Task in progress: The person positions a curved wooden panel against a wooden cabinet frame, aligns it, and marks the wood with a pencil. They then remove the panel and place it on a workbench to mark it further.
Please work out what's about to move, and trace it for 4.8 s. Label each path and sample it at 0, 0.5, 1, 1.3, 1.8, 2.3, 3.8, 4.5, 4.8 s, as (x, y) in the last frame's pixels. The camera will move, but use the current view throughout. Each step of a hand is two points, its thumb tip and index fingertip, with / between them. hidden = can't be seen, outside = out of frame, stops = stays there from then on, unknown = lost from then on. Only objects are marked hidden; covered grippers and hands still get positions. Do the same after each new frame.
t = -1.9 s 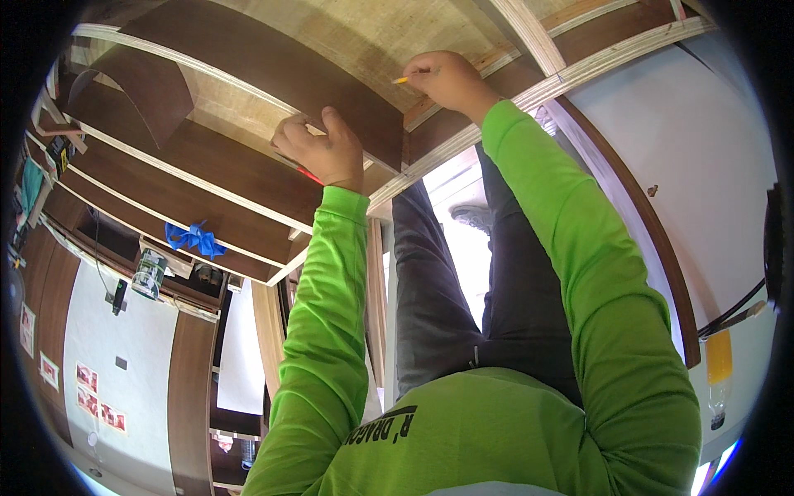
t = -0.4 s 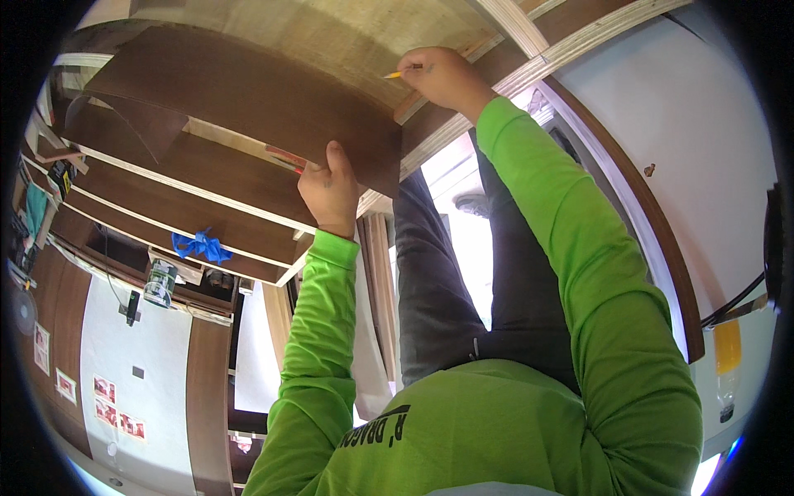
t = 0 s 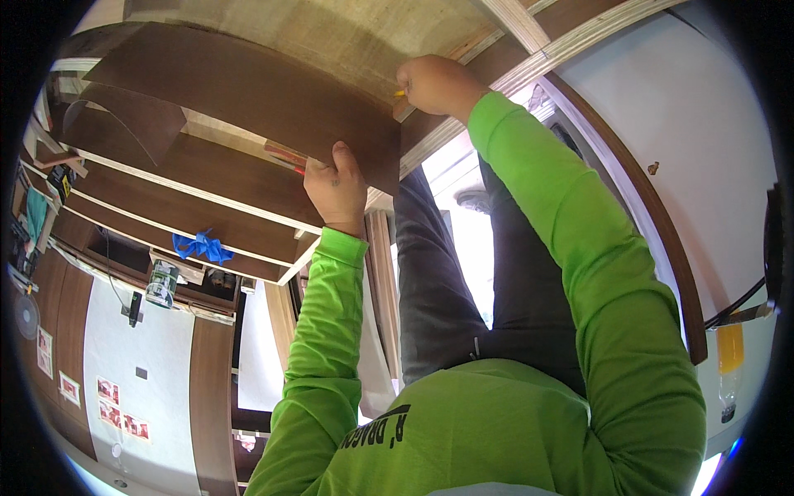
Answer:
brown wood-grain laminate panel: (254, 94) (254, 94) (236, 91) (241, 95) (253, 89) (250, 87) (253, 98) stops
short yellow pencil: (401, 93) (400, 98) (372, 70) (391, 71) (389, 81) (399, 78) (401, 99) stops
right hand: (412, 88)/(409, 86) (413, 94)/(408, 90) (384, 86)/(369, 88) (399, 90)/(390, 88) (401, 95)/(392, 97) (402, 86)/(389, 78) (406, 108)/(411, 105) stops

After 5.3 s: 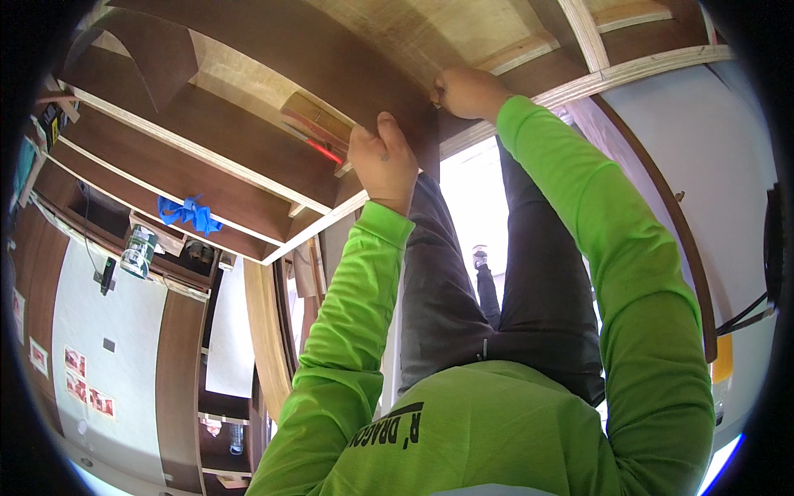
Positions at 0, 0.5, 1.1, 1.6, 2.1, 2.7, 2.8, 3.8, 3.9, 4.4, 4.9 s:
brown wood-grain laminate panel: (289, 46) (289, 47) (289, 47) (291, 47) (286, 45) (137, 236) (136, 242) (46, 328) (39, 325) (29, 289) hidden
short yellow pencil: (437, 99) (438, 101) (438, 101) (439, 102) (446, 75) (480, 66) (482, 68) (499, 109) (492, 100) (282, 111) outside
left hand: (384, 112)/(383, 135) (383, 116)/(382, 116) (382, 117)/(382, 122) (381, 118)/(380, 118) (386, 118)/(385, 138) (178, 293)/(193, 289) (171, 299)/(188, 295) (102, 360)/(79, 310) (89, 356)/(68, 303) (87, 355)/(59, 279) (97, 353)/(67, 260)
right hand: (439, 94)/(443, 93) (443, 94)/(445, 94) (444, 94)/(445, 94) (441, 94)/(443, 94) (452, 75)/(451, 70) (489, 76)/(482, 67) (489, 77)/(483, 69) (497, 109)/(491, 99) (487, 100)/(489, 98) (72, 211)/(119, 117) (67, 336)/(110, 274)

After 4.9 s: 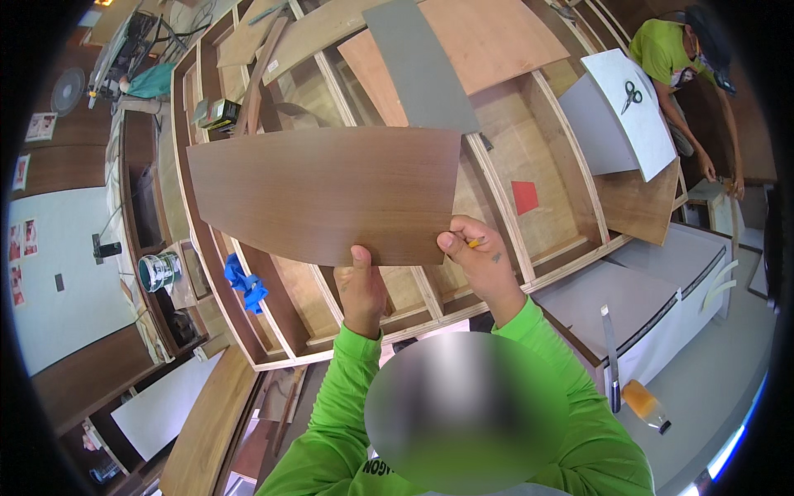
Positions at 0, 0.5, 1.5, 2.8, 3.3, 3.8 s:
brown wood-grain laminate panel: (326, 195) (312, 217) (410, 199) (517, 121) (473, 82) (461, 42)
short yellow pencil: (475, 243) (472, 246) (475, 246) (571, 116) (525, 81) (505, 48)
left hand: (357, 247)/(359, 221) (363, 268)/(369, 251) (388, 261)/(403, 246) (357, 122)/(338, 127) (358, 130)/(339, 133) (357, 134)/(338, 138)
right hand: (440, 237)/(440, 241) (440, 238)/(429, 228) (461, 226)/(459, 223) (559, 109)/(555, 107) (513, 71)/(514, 71) (493, 43)/(497, 45)

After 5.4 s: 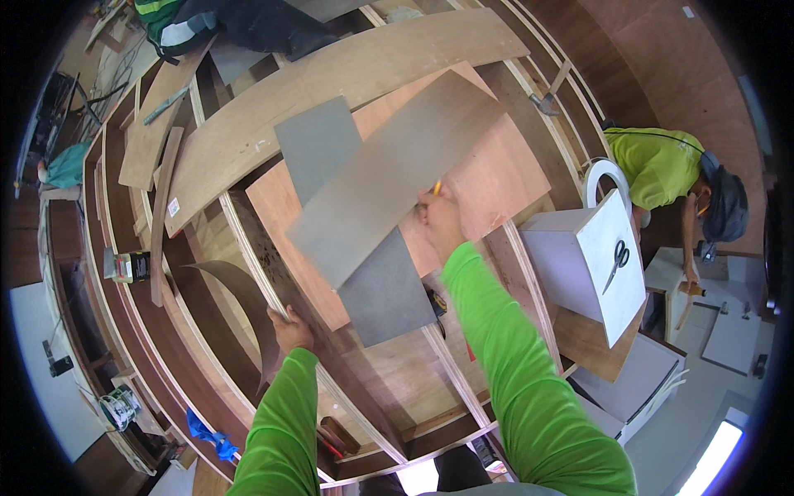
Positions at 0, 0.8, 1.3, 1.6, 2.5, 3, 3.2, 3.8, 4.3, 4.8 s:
brown wood-grain laminate panel: (393, 171) (372, 170) (371, 155) (378, 147) (346, 144) (329, 166) stops
short yellow pencil: (437, 188) (410, 195) (409, 214) (410, 222) (381, 176) (354, 205) (418, 177) (436, 119) (435, 116) (425, 104)
right hand: (419, 190)/(425, 186) (393, 199)/(401, 196) (388, 210)/(396, 209) (388, 216)/(397, 213) (360, 177)/(371, 176) (338, 206)/(340, 205) (402, 188)/(403, 186) (437, 126)/(441, 126) (435, 124)/(438, 125) (431, 113)/(432, 110)

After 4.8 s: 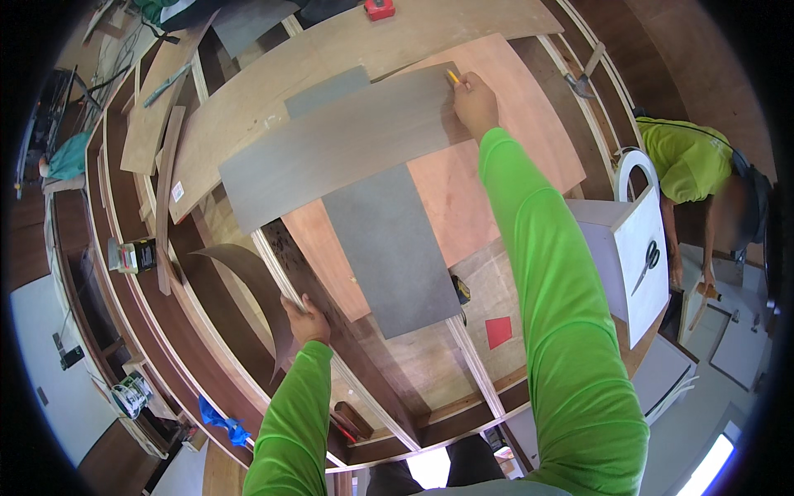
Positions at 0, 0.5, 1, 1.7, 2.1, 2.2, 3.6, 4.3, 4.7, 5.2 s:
short yellow pencil: (454, 77) (454, 76) (463, 88) (426, 384) (446, 396) (452, 394) (435, 409) (420, 410) (418, 403) (415, 402)
left hand: (305, 296)/(281, 294) (305, 296)/(281, 295) (308, 293)/(284, 291) (305, 292)/(282, 291) (305, 289)/(282, 288) (306, 288)/(283, 287) (401, 493)/(393, 482) (404, 490)/(393, 480) unknown
right hand: (460, 87)/(461, 84) (461, 83)/(460, 78) (459, 104)/(456, 100) (414, 389)/(415, 398) (433, 396)/(430, 403) (436, 394)/(431, 398) (436, 425)/(434, 425) (427, 420)/(417, 404) (424, 412)/(417, 397) (420, 409)/(415, 401)

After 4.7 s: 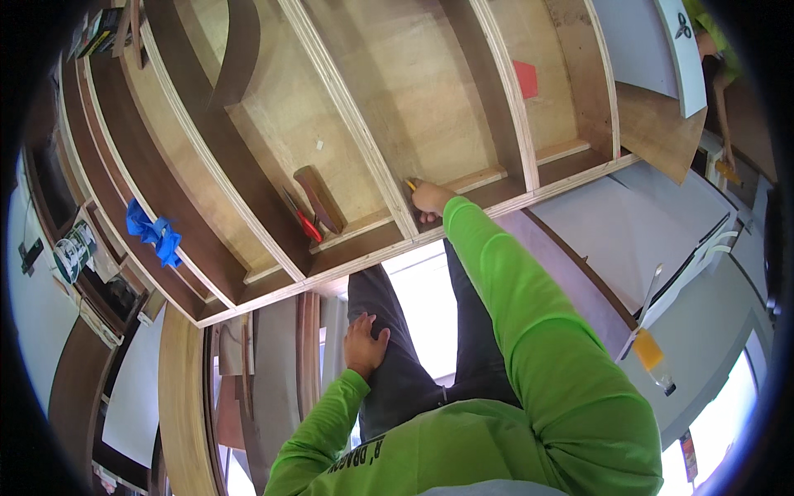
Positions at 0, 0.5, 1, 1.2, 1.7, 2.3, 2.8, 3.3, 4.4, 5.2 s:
short yellow pencil: (411, 186) (406, 186) (407, 191) (423, 189) (416, 261) (446, 252) (461, 267) (504, 304) hidden (525, 266)
right hand: (419, 196)/(409, 181) (413, 194)/(406, 188) (410, 199)/(402, 185) (422, 203)/(414, 199) (398, 261)/(392, 260) (435, 263)/(444, 268) (455, 275)/(459, 275) (493, 311)/(489, 311) (501, 276)/(498, 275) (515, 274)/(515, 276)

